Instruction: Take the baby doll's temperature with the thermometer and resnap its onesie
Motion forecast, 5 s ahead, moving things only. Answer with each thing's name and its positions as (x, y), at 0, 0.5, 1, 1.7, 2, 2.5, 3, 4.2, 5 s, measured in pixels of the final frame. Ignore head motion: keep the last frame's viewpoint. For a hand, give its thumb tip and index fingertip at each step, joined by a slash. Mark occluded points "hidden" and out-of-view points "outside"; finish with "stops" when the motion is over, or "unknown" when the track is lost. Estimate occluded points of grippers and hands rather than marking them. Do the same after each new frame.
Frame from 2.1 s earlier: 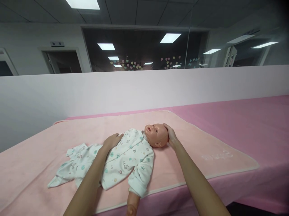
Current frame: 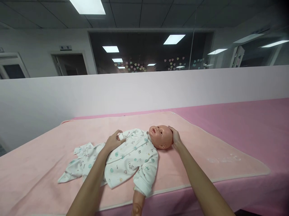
left hand: (125, 140)/(123, 135) (125, 140)/(123, 134) (125, 139)/(123, 131) (125, 140)/(122, 129) (125, 140)/(123, 130) (125, 140)/(124, 131) (125, 139)/(125, 132) (125, 139)/(124, 135) (140, 142)/(141, 137)

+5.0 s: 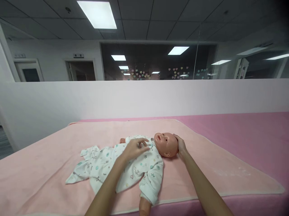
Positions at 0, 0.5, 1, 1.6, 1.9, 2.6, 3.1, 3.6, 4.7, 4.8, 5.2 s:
thermometer with blue tip: hidden hidden (156, 132) (162, 150) (184, 168) stops
right hand: (173, 135)/(168, 137) (147, 140)/(145, 140) (161, 135)/(160, 136) (175, 151)/(172, 151) (196, 169)/(194, 172) (154, 147)/(149, 143) (152, 146)/(147, 144) (151, 146)/(148, 143) stops

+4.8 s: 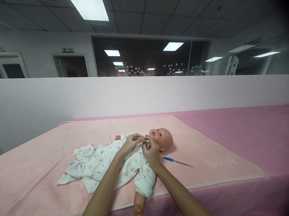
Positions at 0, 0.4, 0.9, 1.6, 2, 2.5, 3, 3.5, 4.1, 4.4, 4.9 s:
left hand: (144, 139)/(144, 139) (143, 139)/(144, 138) (143, 138)/(142, 137) (143, 139)/(143, 138) (143, 139)/(143, 139) (141, 144)/(144, 140) (141, 144)/(143, 139) (141, 142)/(142, 137) (141, 144)/(143, 136) (140, 148)/(141, 138) (134, 145)/(136, 141)
right hand: (146, 143)/(144, 139) (146, 144)/(144, 138) (146, 144)/(145, 138) (144, 145)/(143, 141) (144, 143)/(144, 140) (145, 143)/(145, 140) (146, 143)/(142, 142) (145, 142)/(142, 140) (145, 142)/(141, 138) (145, 144)/(142, 135) (137, 146)/(134, 141)

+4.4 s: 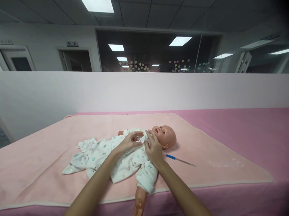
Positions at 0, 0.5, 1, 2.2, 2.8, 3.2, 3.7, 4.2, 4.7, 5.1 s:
left hand: (142, 144)/(144, 134) (137, 140)/(138, 137) (135, 138)/(138, 136) (137, 142)/(138, 142) (137, 144)/(135, 134) (134, 142)/(136, 142) (129, 147)/(133, 141) (123, 144)/(128, 142) (128, 148)/(129, 146) (127, 148)/(128, 147)
right hand: (148, 140)/(145, 131) (140, 142)/(136, 137) (139, 143)/(137, 142) (140, 142)/(138, 143) (140, 141)/(138, 141) (140, 141)/(138, 141) (143, 140)/(139, 140) (128, 149)/(126, 147) (130, 147)/(128, 146) (130, 146)/(129, 147)

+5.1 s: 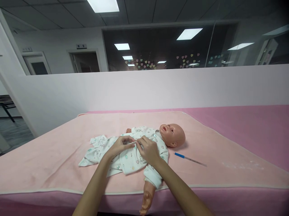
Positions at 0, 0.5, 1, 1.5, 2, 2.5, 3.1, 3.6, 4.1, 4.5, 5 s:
thermometer with blue tip: (190, 160) (190, 160) (190, 160) (190, 160) (190, 160) (190, 160) (190, 160) (190, 160) (191, 160) (173, 140) (163, 141)
left hand: (135, 145)/(136, 143) (135, 145)/(134, 146) (135, 146)/(136, 137) (134, 147)/(135, 139) (133, 145)/(134, 145) (135, 148)/(137, 145) (135, 150)/(133, 147) (130, 145)/(128, 137) (128, 138)/(127, 137) (128, 138)/(128, 138) (129, 139)/(129, 139)
right hand: (138, 143)/(137, 143) (139, 143)/(137, 144) (138, 143)/(137, 144) (138, 143)/(137, 144) (138, 143)/(137, 144) (140, 142)/(139, 144) (141, 141)/(139, 143) (168, 156)/(167, 149) (204, 161)/(204, 167) (188, 129)/(198, 141) (174, 126)/(184, 138)

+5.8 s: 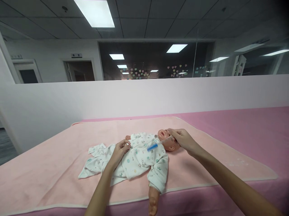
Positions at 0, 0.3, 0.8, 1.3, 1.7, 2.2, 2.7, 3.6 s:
thermometer with blue tip: (161, 142) (169, 132) (165, 147) (181, 157) (191, 163) stops
left hand: (130, 145)/(130, 145) (131, 145)/(130, 146) (131, 146)/(131, 146) (131, 145)/(131, 146) (135, 141)/(135, 143) (154, 143)/(155, 142) stops
right hand: (167, 130)/(174, 139) (168, 130)/(176, 140) (170, 129)/(177, 140) (187, 142)/(193, 155) (192, 151)/(195, 155) (152, 141)/(148, 136) (157, 145)/(152, 138) (158, 141)/(154, 138)

